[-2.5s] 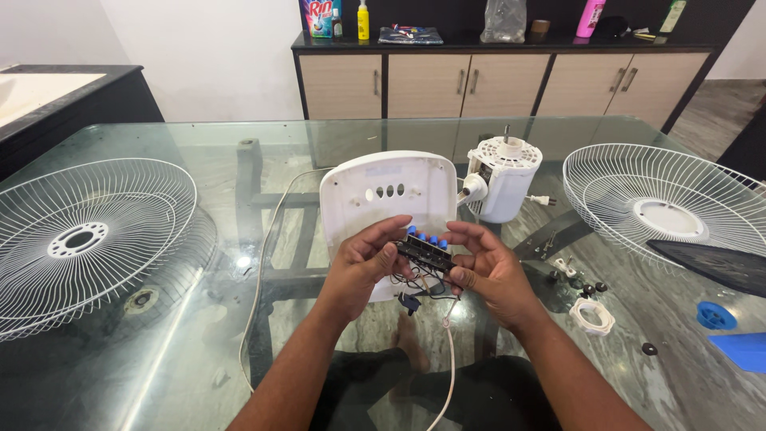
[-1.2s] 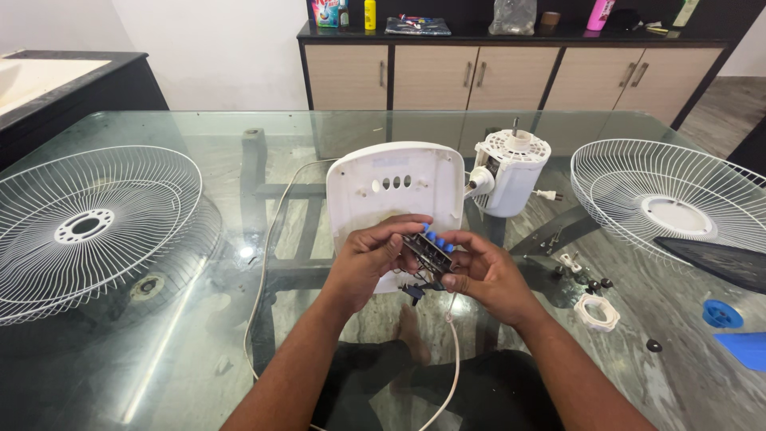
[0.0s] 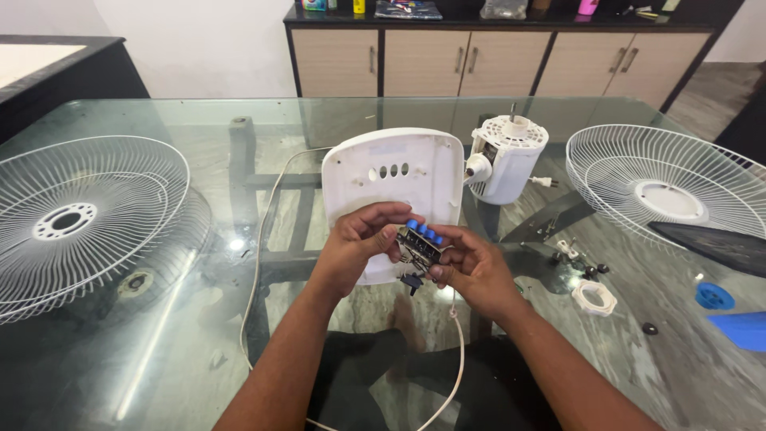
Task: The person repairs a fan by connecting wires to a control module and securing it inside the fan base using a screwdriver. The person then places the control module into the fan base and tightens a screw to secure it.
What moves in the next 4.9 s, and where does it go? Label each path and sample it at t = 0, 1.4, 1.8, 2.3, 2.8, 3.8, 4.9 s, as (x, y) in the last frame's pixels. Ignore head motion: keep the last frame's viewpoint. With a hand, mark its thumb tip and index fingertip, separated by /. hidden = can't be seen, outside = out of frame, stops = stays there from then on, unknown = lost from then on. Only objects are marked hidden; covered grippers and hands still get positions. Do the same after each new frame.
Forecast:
left hand: (396, 229)/(408, 212) (383, 217)/(403, 205) (379, 214)/(404, 208) (380, 215)/(399, 208) (380, 211)/(404, 209) (380, 215)/(405, 212) (387, 221)/(399, 223)
right hand: (432, 273)/(429, 231) (429, 259)/(427, 226) (418, 269)/(422, 228) (415, 272)/(419, 226) (420, 264)/(425, 223) stops

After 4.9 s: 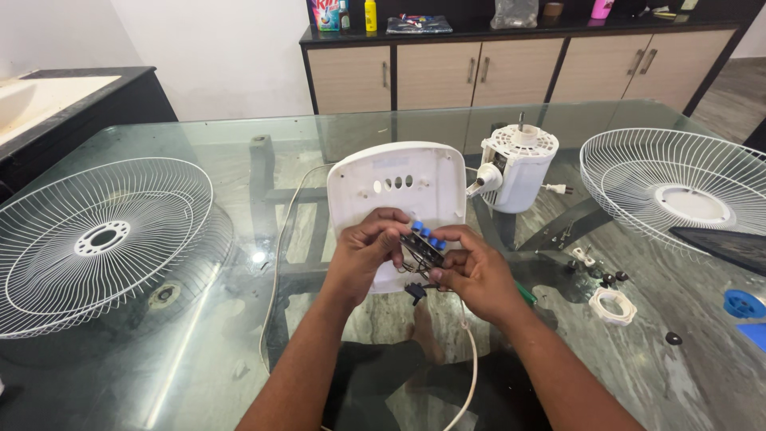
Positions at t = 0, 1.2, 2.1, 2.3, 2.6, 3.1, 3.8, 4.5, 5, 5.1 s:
black switch module with blue buttons: (423, 245) (426, 246) (430, 245) (422, 248) (433, 247) (425, 243) (432, 232) (406, 199) stops
white fan base: (397, 206) (397, 206) (397, 206) (397, 206) (397, 206) (397, 206) (397, 206) (397, 206) (401, 225) (401, 225)
left hand: (395, 232)/(408, 233) (396, 233)/(409, 237) (403, 236)/(414, 241) (396, 231)/(409, 235) (402, 237)/(414, 244) (394, 231)/(408, 232) (405, 234)/(410, 222) (344, 196)/(293, 168) (386, 217)/(370, 205) (384, 215)/(371, 205)
right hand: (433, 277)/(431, 239) (430, 275)/(434, 241) (436, 273)/(434, 240) (429, 280)/(431, 233) (437, 273)/(433, 233) (430, 272)/(437, 221) (456, 245)/(460, 232) (441, 205)/(440, 199) stops

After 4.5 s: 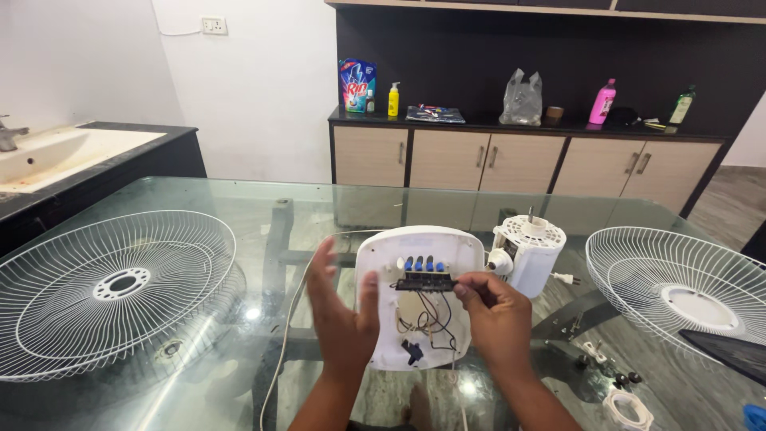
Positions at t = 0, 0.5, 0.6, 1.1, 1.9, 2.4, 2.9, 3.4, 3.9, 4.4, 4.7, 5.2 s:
black switch module with blue buttons: (425, 279) (424, 281) (424, 280) (424, 280) (432, 280) (434, 272) (454, 282) (452, 290) (435, 300) (431, 317) (429, 324) (430, 324)
white fan base: (419, 299) (422, 306) (423, 307) (423, 309) (428, 312) (406, 285) (420, 280) (424, 279) (421, 274) (425, 290) (424, 299) (425, 300)
left hand: (371, 272)/(328, 241) (406, 295)/(391, 281) (404, 293)/(392, 281) (403, 292)/(395, 283) (406, 291)/(399, 285) (412, 313)/(432, 292) (402, 314)/(367, 266) (389, 293)/(415, 291) (396, 303)/(401, 286) (395, 310)/(398, 294) (397, 316)/(398, 298) (399, 320)/(401, 308)
right hand: (458, 288)/(458, 283) (455, 284)/(455, 278) (455, 284)/(456, 277) (455, 282)/(456, 284) (445, 296)/(461, 280) (519, 291)/(449, 279) (467, 301)/(464, 288) (460, 308)/(459, 293) (486, 293)/(457, 285) (454, 316)/(460, 294) (445, 325)/(454, 302) (447, 318)/(452, 305)

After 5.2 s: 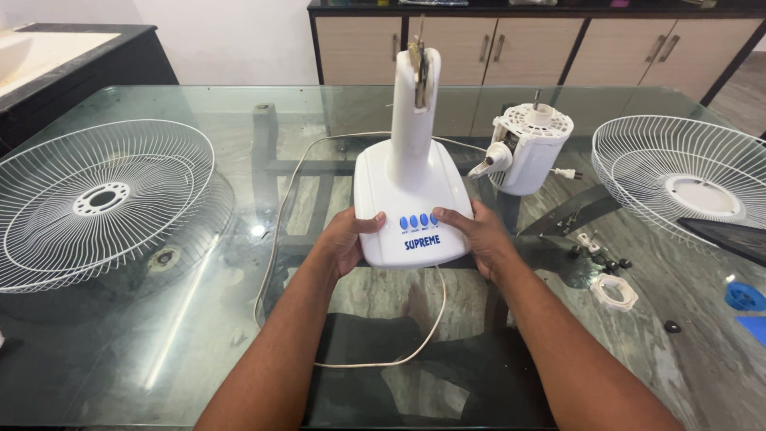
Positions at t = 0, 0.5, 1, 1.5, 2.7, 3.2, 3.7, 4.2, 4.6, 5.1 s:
left hand: (387, 218)/(389, 207) (385, 218)/(387, 208) (389, 219)/(388, 205) (385, 216)/(387, 206) (407, 215)/(391, 193) (397, 210)/(381, 187) (398, 208)/(374, 183) (405, 215)/(369, 182) (406, 213)/(372, 181) (411, 215)/(375, 189)
right hand: (436, 213)/(442, 201) (433, 221)/(447, 199) (428, 220)/(455, 193) (438, 216)/(455, 189) (442, 214)/(449, 187) (445, 212)/(437, 197) (441, 216)/(433, 200) stops

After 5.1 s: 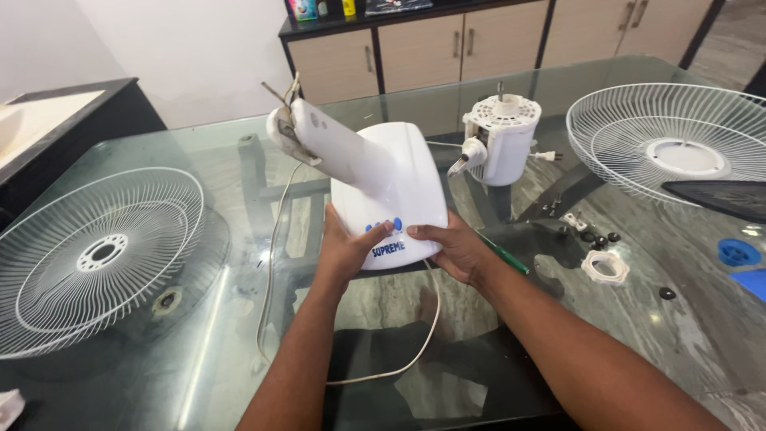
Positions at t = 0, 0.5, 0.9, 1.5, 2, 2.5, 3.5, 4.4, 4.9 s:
black switch module with blue buttons: (385, 226) (372, 228) (384, 225) (385, 223) (384, 226) (384, 225) (375, 230) (388, 222) (401, 205)
left hand: (390, 224)/(354, 204) (388, 225)/(319, 198) (380, 224)/(352, 198) (368, 230)/(355, 193) (372, 228)/(355, 196) (377, 228)/(352, 193) (391, 228)/(328, 196) (371, 223)/(357, 200) (352, 212)/(372, 208)
right hand: (411, 231)/(407, 208) (405, 236)/(401, 206) (409, 232)/(406, 203) (414, 228)/(412, 203) (413, 233)/(408, 206) (411, 232)/(407, 205) (405, 238)/(400, 212) (421, 224)/(413, 203) (436, 211)/(421, 198)

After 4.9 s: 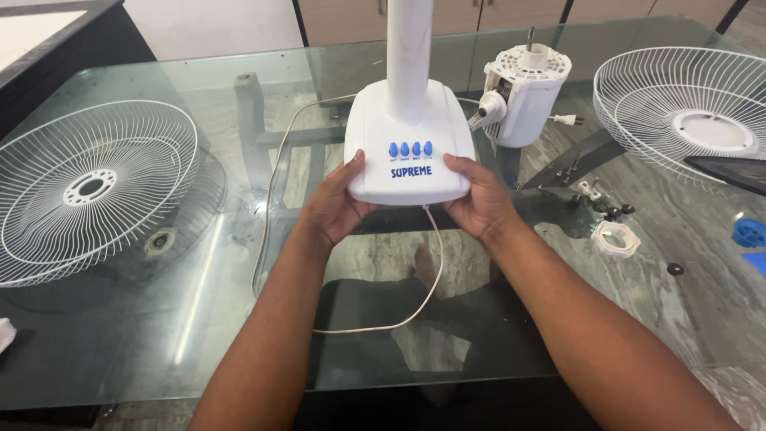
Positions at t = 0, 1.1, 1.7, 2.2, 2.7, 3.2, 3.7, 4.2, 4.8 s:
black switch module with blue buttons: (410, 150) (404, 150) (399, 154) (399, 155) (400, 150) (404, 144) (405, 145) (399, 164) (395, 169)
white fan base: (408, 129) (403, 120) (400, 121) (399, 121) (402, 120) (404, 94) (365, 115) (376, 130) (381, 133)
left hand: (359, 154)/(380, 152) (364, 156)/(372, 145) (378, 157)/(373, 147) (376, 158)/(371, 148) (359, 145)/(359, 151) (418, 167)/(380, 121) (396, 165)/(397, 151) (370, 170)/(377, 158) (370, 177)/(372, 165)
right hand: (449, 158)/(432, 145) (439, 158)/(433, 139) (433, 161)/(430, 136) (432, 161)/(430, 137) (434, 158)/(431, 136) (417, 165)/(433, 142) (378, 206)/(386, 167) (366, 216)/(377, 176) (399, 181)/(392, 157)

